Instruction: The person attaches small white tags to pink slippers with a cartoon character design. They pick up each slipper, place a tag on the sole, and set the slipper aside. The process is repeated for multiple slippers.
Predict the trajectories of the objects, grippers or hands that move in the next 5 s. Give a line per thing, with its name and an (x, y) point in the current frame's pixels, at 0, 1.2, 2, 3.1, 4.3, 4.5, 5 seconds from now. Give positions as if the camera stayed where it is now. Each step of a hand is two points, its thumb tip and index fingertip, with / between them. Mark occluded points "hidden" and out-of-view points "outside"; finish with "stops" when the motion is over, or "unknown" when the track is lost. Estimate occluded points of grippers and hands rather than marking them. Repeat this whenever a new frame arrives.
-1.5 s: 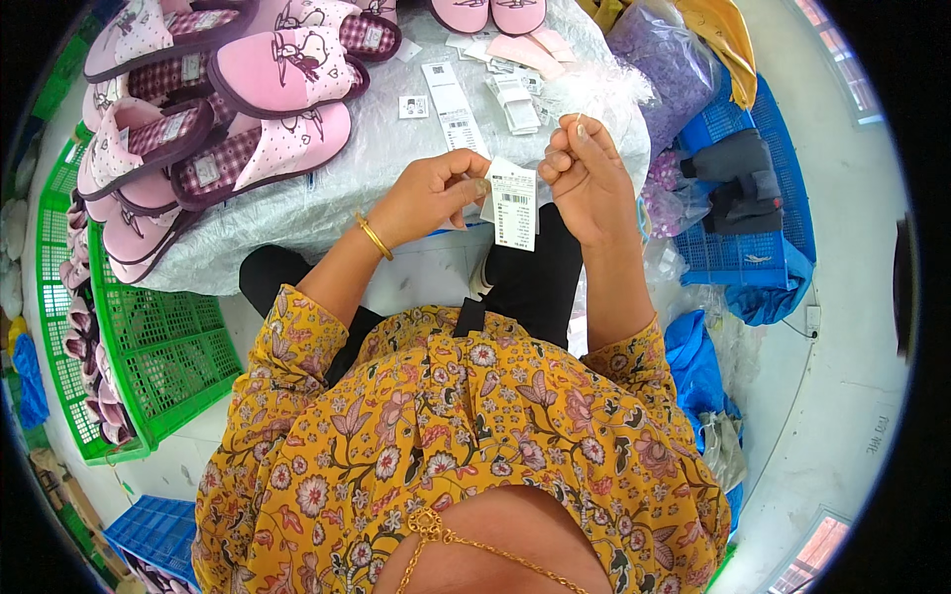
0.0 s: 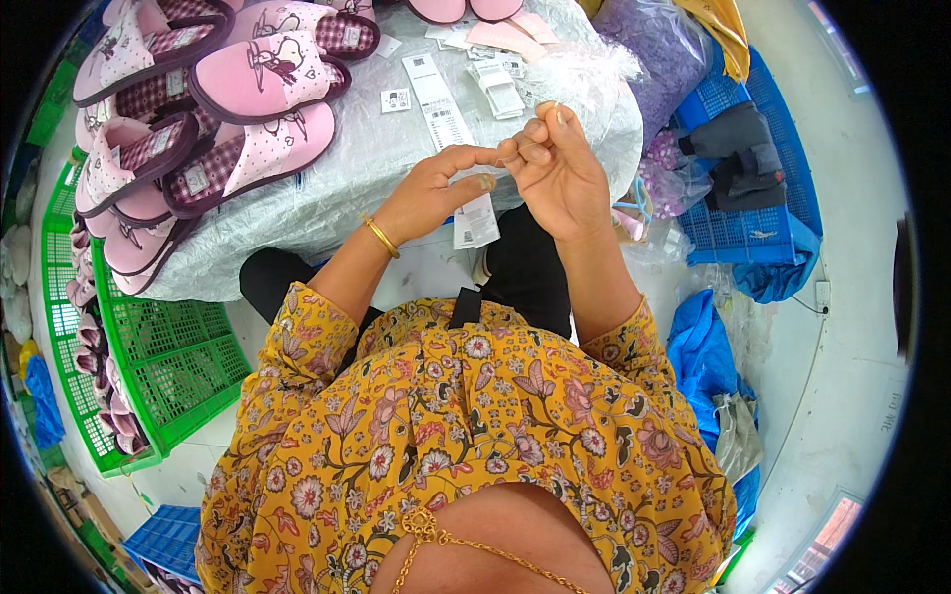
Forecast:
bunch of white and pink tags on a string: (475, 220) (481, 225) (511, 187) (491, 200) (447, 213) stops
pink cartoon slipper: hidden outside outside (398, 123) stops
pink cartoon slipper: hidden outside outside (467, 108) (470, 96) stops
left hand: (488, 182)/(498, 170) outside unknown
right hand: (559, 118)/(548, 109) (520, 165)/(518, 157) (525, 178)/(523, 168) (486, 142)/(490, 118) (463, 127)/(475, 113) (461, 121)/(474, 108) (452, 123)/(469, 113)

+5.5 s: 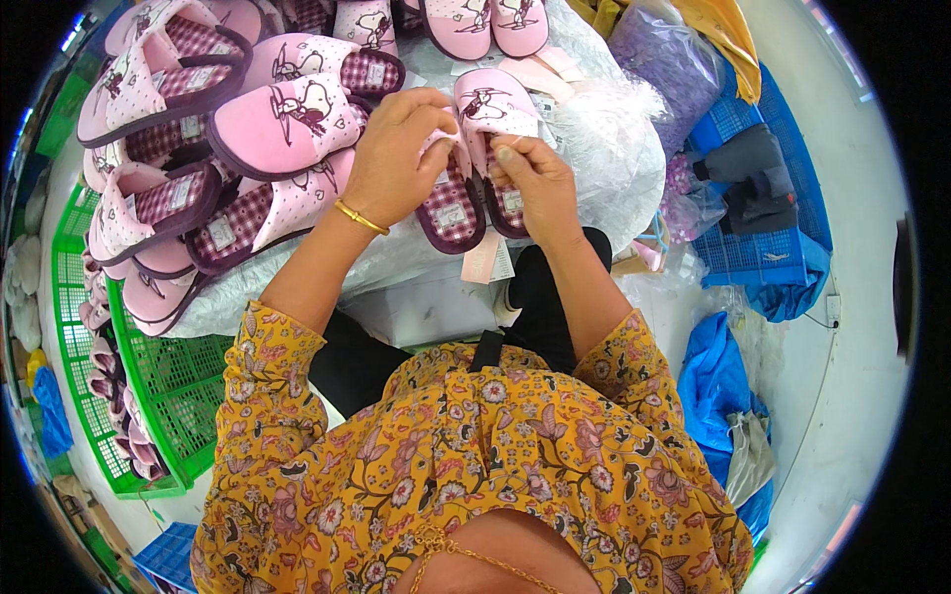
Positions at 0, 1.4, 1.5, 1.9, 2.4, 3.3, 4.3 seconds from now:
bunch of white and pink tags on a string: (486, 258) (480, 260) (479, 260) (481, 260) (483, 260) (519, 280) (519, 223)
left hand: (443, 143)/(448, 132) (449, 169)/(458, 160) (452, 168)/(457, 161) (445, 164)/(450, 156) (429, 146)/(425, 136) (432, 157)/(429, 150) (448, 128)/(450, 132)
right hand: (500, 154)/(495, 145) (474, 191)/(482, 165) (474, 188)/(481, 162) (463, 189)/(475, 167) (524, 264)/(526, 258) (521, 271)/(536, 260) (527, 191)/(529, 184)

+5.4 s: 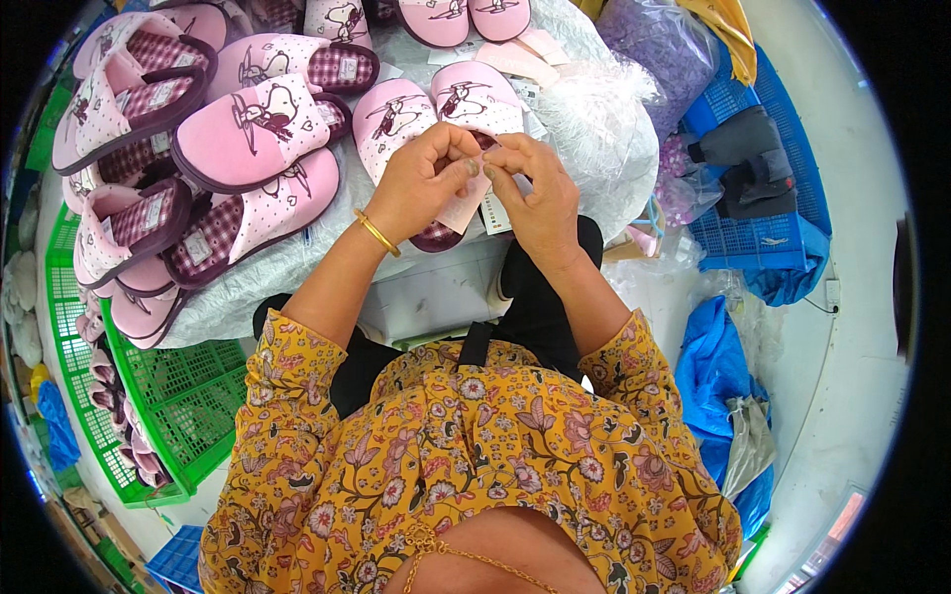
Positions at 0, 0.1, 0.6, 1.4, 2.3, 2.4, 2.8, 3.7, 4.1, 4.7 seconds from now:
bunch of white and pink tags on a string: (475, 203) (474, 204) (474, 203) (471, 206) (468, 215) (468, 213) (484, 191) (477, 188) (429, 186) (513, 108)
pink cartoon slipper: (407, 160) (407, 160) (407, 160) (407, 160) (407, 160) (407, 160) (407, 160) (422, 161) (408, 160) (460, 96)
pink cartoon slipper: (480, 122) (480, 122) (480, 122) (480, 122) (480, 122) (480, 122) (480, 122) (497, 138) (487, 129) (533, 75)
left hand: (471, 166)/(472, 159) (470, 168)/(472, 158) (466, 167)/(468, 157) (460, 172)/(473, 160) (465, 169)/(467, 157) (466, 169)/(466, 154) (480, 238)/(493, 207) (460, 230)/(445, 202) (394, 173)/(377, 153) (375, 180)/(363, 158)
right hand: (493, 171)/(507, 142) (492, 170)/(503, 146) (490, 170)/(499, 155) (484, 172)/(488, 147) (480, 174)/(493, 150) (481, 173)/(495, 148) (504, 159)/(516, 136) (522, 197)/(536, 165) (432, 159)/(446, 116) (508, 56)/(517, 34)

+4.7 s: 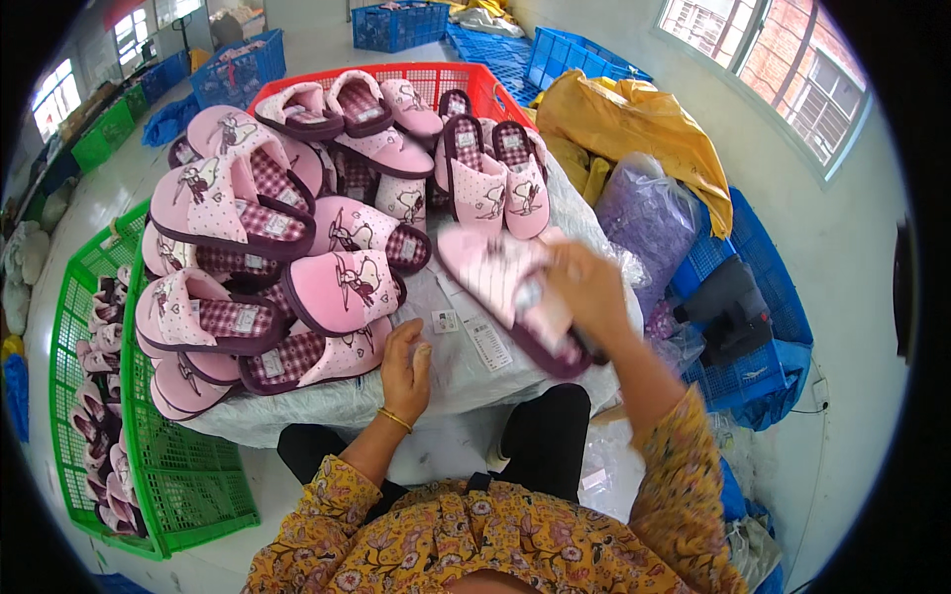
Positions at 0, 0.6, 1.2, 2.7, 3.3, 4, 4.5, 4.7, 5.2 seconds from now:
pink cartoon slipper: (474, 178) (478, 180) (501, 161) (462, 346) (462, 346) (483, 349) stops
pink cartoon slipper: (522, 180) (526, 185) (540, 200) (507, 307) stops
pink paper tag: hidden hidden hidden (527, 252) (521, 250) (521, 294) (600, 294) (622, 306) (609, 307)
left hand: (423, 346)/(416, 326) (433, 351)/(427, 333) (443, 348)/(432, 327) (449, 332)/(442, 307) (443, 335)/(435, 312) (486, 314)/(473, 289) (590, 287)/(586, 282) (615, 298)/(613, 296) (602, 300)/(596, 297)
right hand: (539, 264)/(546, 245) (527, 182)/(496, 167) (538, 165)/(534, 152) (537, 267)/(543, 252) (522, 270)/(532, 250) (532, 294)/(537, 287) (594, 367)/(596, 371) (587, 370)/(582, 379) (573, 478)/(572, 476)

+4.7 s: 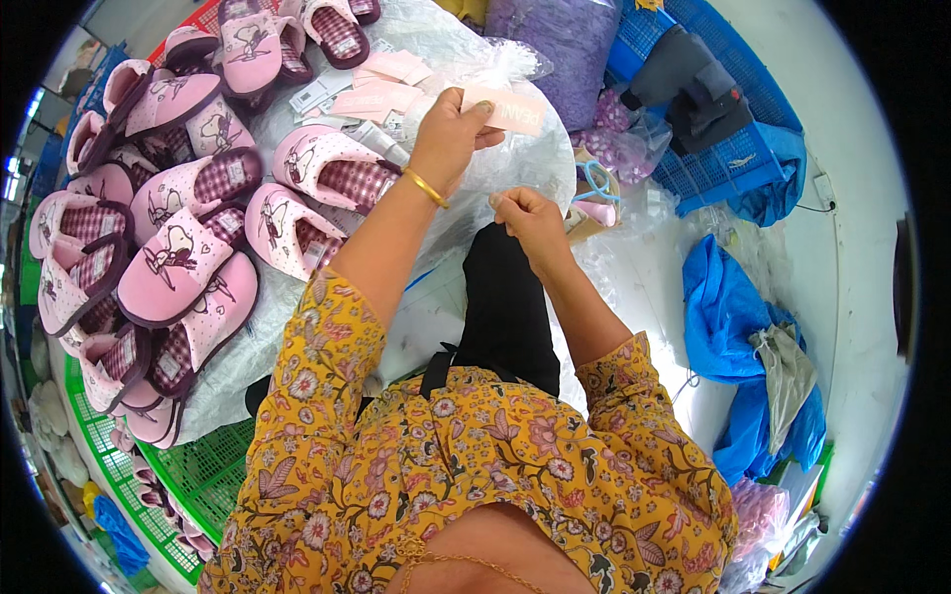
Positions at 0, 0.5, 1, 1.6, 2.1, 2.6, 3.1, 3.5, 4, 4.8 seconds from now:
pink paper tag: (498, 110) (491, 116) (501, 256) (490, 263) (465, 258) (464, 254) (469, 297) (462, 308) (476, 305) (450, 284)
thin clear plastic tag string: (496, 199) (508, 210) (522, 223) (566, 169) (481, 236) (476, 248) (495, 324) (495, 344) (490, 316) (483, 280)
left hand: (485, 103)/(485, 102) (478, 111)/(473, 110) (486, 234)/(487, 239) (477, 246)/(472, 247) (460, 247)/(451, 237) (465, 257)/(458, 252) (461, 279)/(472, 269) (459, 281)/(458, 281) (448, 256)/(440, 252) (311, 115)/(303, 97)
right hand: (494, 202)/(495, 214) (501, 358)/(502, 354) (521, 221)/(516, 220) (572, 172)/(569, 173) (494, 239)/(492, 223) (465, 259)/(475, 238) (472, 271)/(480, 261) (467, 292)/(472, 279) (461, 265)/(461, 257) (490, 260)/(486, 250)

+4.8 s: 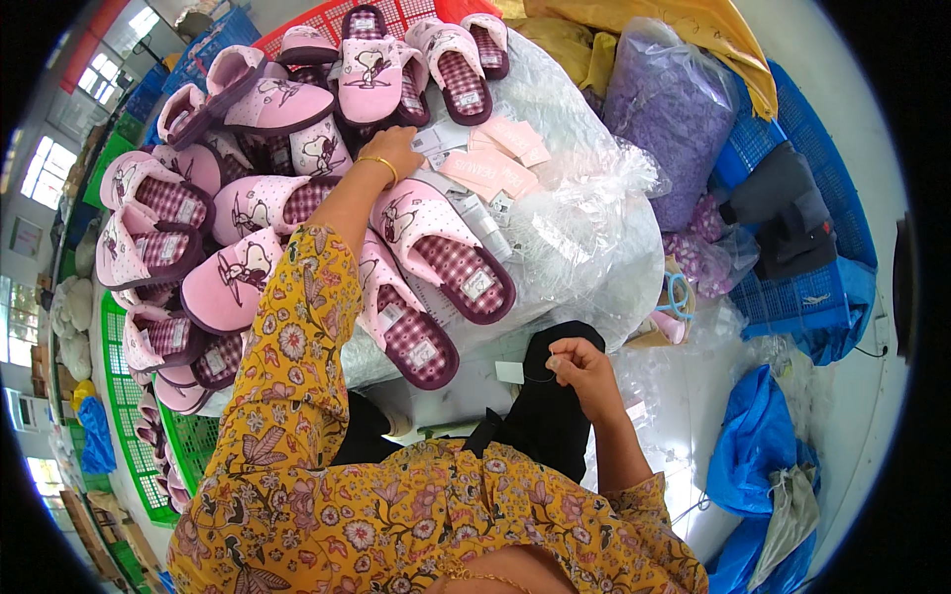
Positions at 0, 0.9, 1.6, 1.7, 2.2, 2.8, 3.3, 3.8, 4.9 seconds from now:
pink paper tag: (510, 373) hidden hidden hidden hidden hidden hidden (493, 411) (522, 354)
long white barcode label: hidden (462, 210) (488, 360) (488, 375) (488, 393) (478, 389) (470, 379) (469, 391) (505, 381)
left hand: (419, 157)/(415, 135) (379, 275)/(367, 226) (440, 354)/(458, 328) (451, 360)/(463, 334) (456, 365)/(481, 357) (457, 353)/(469, 352) (461, 364)/(464, 357) (461, 374)/(469, 370) (464, 203)/(462, 185)
right hand: (554, 361)/(553, 349) (557, 325)/(556, 314) (506, 355)/(505, 338) (505, 362)/(506, 344) (500, 357)/(499, 341) (484, 350)/(489, 336) (479, 369)/(490, 333) (475, 390)/(484, 372) (499, 385)/(499, 377)

